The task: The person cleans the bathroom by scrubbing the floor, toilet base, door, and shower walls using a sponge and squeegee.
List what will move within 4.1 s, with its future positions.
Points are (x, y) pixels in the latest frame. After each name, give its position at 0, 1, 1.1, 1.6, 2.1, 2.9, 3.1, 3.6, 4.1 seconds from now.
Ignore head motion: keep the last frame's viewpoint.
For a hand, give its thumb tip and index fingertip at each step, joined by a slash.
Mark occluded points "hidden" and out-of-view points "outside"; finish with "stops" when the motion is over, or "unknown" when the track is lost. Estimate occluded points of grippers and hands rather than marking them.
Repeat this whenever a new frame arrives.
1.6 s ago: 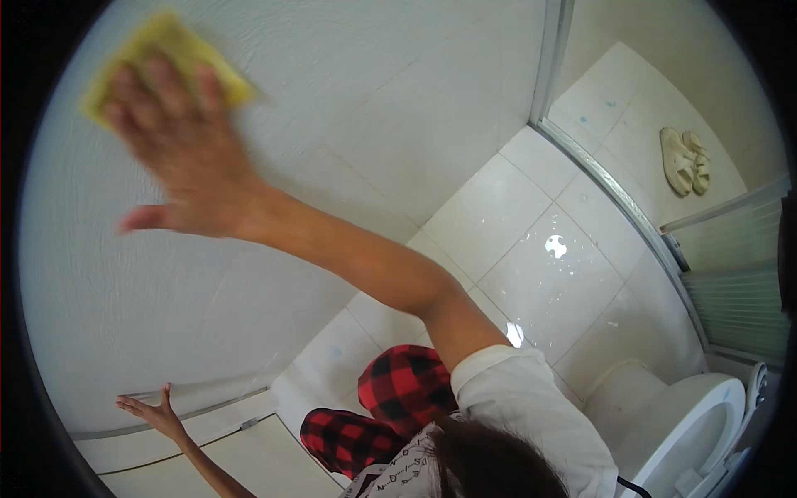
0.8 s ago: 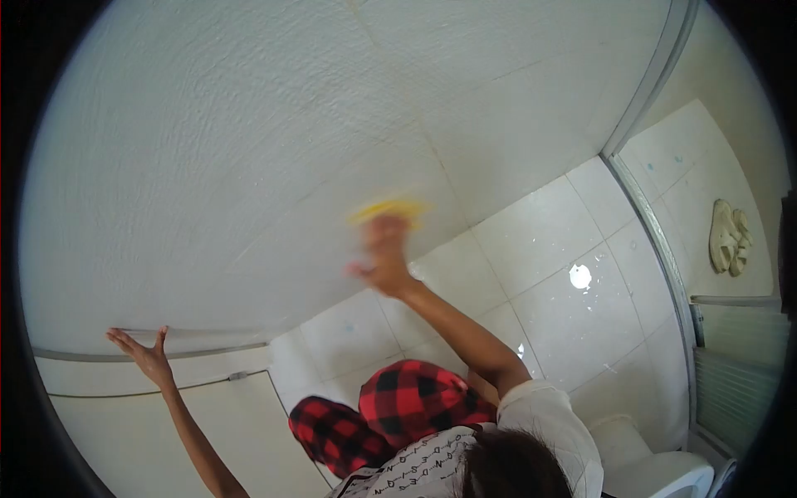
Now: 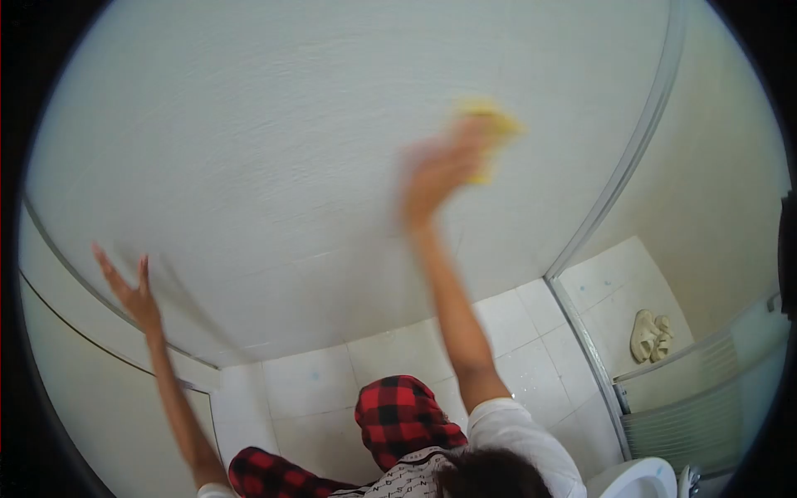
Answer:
yellow sponge: (486, 134) hidden (68, 228) (133, 295) (131, 226) (119, 155) (158, 247) (191, 285) (253, 394)
left hand: (140, 254)/(98, 246) (142, 315)/(104, 303) (145, 317)/(107, 303) (110, 324)/(92, 319) (136, 305)/(112, 302) (126, 315)/(118, 304) (123, 303)/(116, 295) (162, 303)/(119, 298) (164, 299)/(116, 294)

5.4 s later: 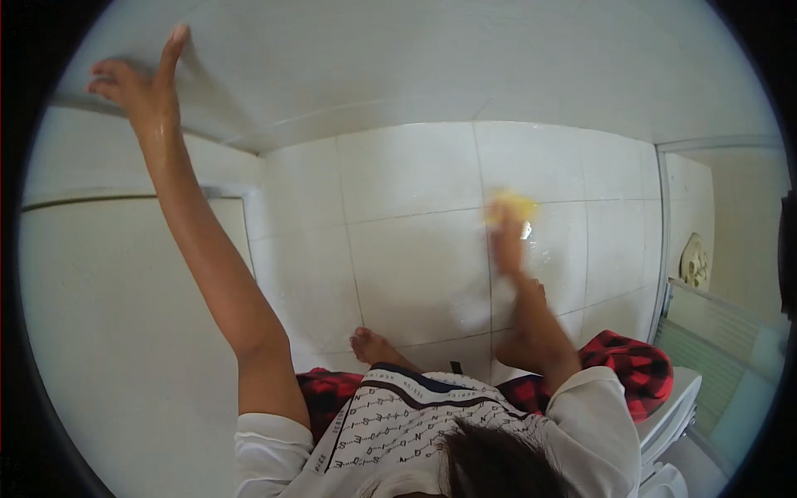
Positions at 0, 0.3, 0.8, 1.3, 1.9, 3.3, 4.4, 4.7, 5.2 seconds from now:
yellow sponge: (511, 209) (400, 207) (628, 160) (536, 116) (571, 118) (649, 156) (645, 194) (639, 323) (622, 337)
right hand: (490, 231)/(499, 208) (393, 250)/(387, 220) (610, 155)/(626, 151) (512, 122)/(535, 108) (570, 114)/(572, 117) (633, 152)/(648, 150) (628, 187)/(645, 188) (632, 296)/(642, 311) (616, 314)/(626, 332)

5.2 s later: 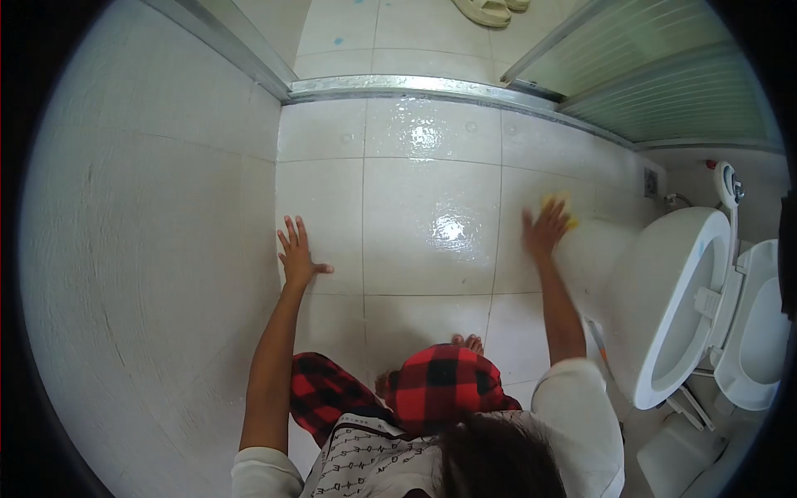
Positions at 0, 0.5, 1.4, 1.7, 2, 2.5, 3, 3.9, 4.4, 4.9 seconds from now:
yellow sponge: (557, 213) (496, 223) (535, 351) (509, 238) (538, 337) (530, 131) (563, 151) (416, 157) (474, 112) (409, 78)
left hand: (329, 272)/(296, 216) (329, 274)/(298, 217) (326, 269)/(297, 215) (329, 268)/(299, 215) (329, 271)/(298, 216) (328, 273)/(294, 217) (329, 272)/(294, 215) (331, 260)/(296, 208) (347, 111)/(324, 77) (350, 124)/(322, 86)
right hand: (524, 212)/(554, 199) (477, 253)/(483, 224) (507, 357)/(532, 343) (466, 246)/(500, 228) (509, 323)/(538, 321) (494, 130)/(521, 118) (537, 144)/(554, 135) (413, 197)/(406, 165) (485, 122)/(481, 107) (404, 92)/(401, 83)

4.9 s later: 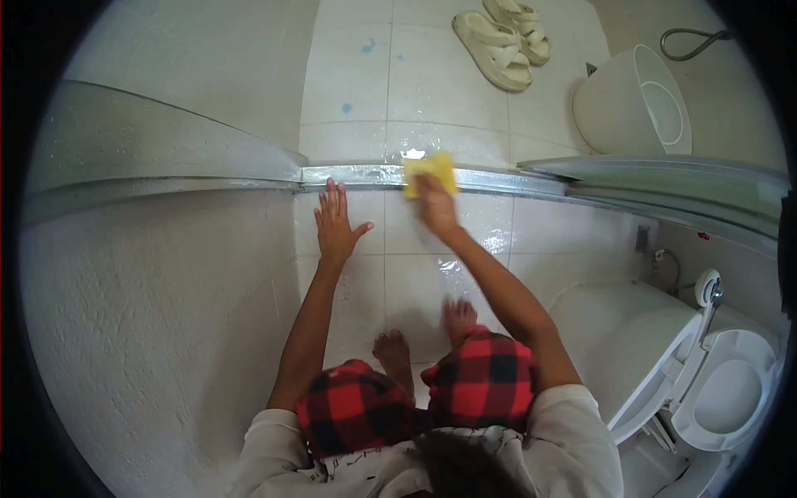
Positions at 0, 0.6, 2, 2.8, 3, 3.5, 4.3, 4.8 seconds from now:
yellow sponge: (428, 174) (319, 166) (462, 209) (327, 280) (313, 205) (536, 224) (566, 239) (540, 238)
left hand: (371, 224)/(339, 184) (357, 245)/(317, 207) (351, 269)/(324, 219) (285, 212)/(279, 199) (288, 217)/(282, 204) (362, 187)/(353, 155) (364, 202)/(348, 157) (361, 209)/(347, 157)
right hand: (423, 191)/(420, 178) (313, 185)/(314, 181) (453, 233)/(460, 207) (332, 287)/(331, 282) (318, 227)/(306, 219) (516, 240)/(528, 228) (555, 239)/(558, 233) (535, 249)/(548, 237)

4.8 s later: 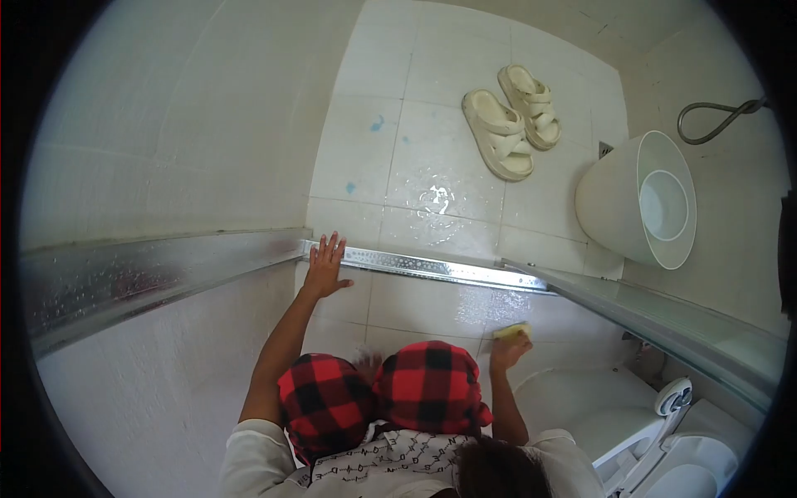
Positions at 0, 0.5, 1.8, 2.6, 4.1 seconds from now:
yellow sponge: (512, 331) (458, 320) (740, 130) (214, 2) (509, 192)
left hand: (351, 286)/(343, 240) (351, 286)/(343, 238) outside/(192, 18) unknown
right hand: (504, 340)/(520, 330) (456, 320)/(461, 315) (740, 121)/(737, 131) (244, 1)/(222, 29) (511, 193)/(509, 202)

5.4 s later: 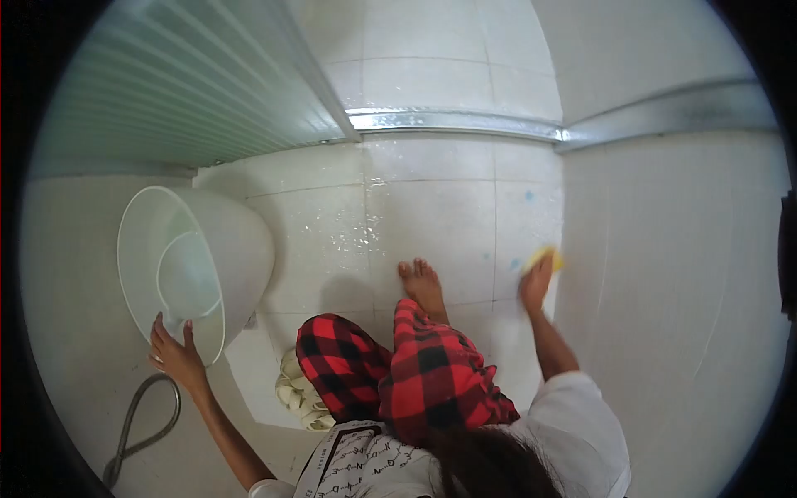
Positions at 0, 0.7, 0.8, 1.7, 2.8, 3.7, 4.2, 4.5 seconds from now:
yellow sponge: (544, 260) (488, 298) (536, 260) (492, 181) (222, 185) (219, 229) (337, 218) (449, 211)
white plastic bucket: (193, 270) (193, 272) (193, 272) (188, 277) (241, 382) (245, 379) (240, 368) (229, 318)
left hand: (191, 323)/(171, 320) (202, 315)/(179, 307) (202, 316)/(180, 308) (210, 335)/(211, 330) (311, 428)/(296, 436) (245, 442)/(251, 439) (248, 435)/(250, 435) (214, 394)/(211, 389)
right hand: (524, 258)/(534, 245) (481, 300)/(484, 281) (514, 272)/(522, 256) (475, 203)/(483, 177) (229, 201)/(218, 185) (233, 243)/(219, 237) (346, 231)/(329, 213) (427, 225)/(436, 203)

